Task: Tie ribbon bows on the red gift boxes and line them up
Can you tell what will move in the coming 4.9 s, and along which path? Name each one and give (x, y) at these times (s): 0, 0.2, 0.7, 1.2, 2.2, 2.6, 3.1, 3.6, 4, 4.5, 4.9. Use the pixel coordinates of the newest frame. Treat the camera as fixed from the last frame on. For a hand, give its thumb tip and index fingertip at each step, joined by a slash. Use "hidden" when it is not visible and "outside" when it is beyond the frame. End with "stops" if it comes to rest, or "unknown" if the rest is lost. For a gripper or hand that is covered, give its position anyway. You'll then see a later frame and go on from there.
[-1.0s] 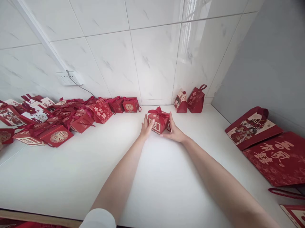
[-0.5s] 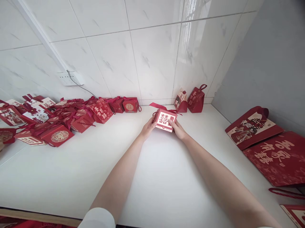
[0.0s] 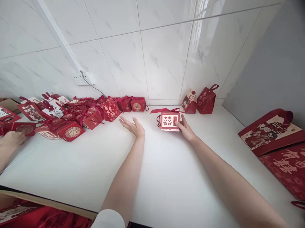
red gift box with ribbon bow and cream double-happiness panel: (170, 120) (173, 121) (166, 117) (170, 119) (171, 119) (171, 118) (170, 118) (171, 118) (169, 114) (164, 116) (167, 118)
left hand: (137, 117)/(125, 114) (160, 121)/(157, 114) (165, 123)/(158, 116) (169, 129)/(166, 121) (162, 120)/(164, 124) (162, 120)/(163, 124) (168, 127)/(165, 122) (168, 128)/(162, 124) (162, 122)/(161, 115) (157, 116)/(161, 115) (159, 117)/(164, 118)
right hand: (177, 122)/(182, 114) (181, 119)/(182, 112) (176, 120)/(180, 113) (176, 121)/(174, 119) (178, 121)/(176, 115) (178, 121)/(176, 114) (176, 122)/(182, 111) (174, 122)/(179, 112) (174, 125)/(182, 110) (175, 123)/(180, 112) (175, 123)/(175, 115)

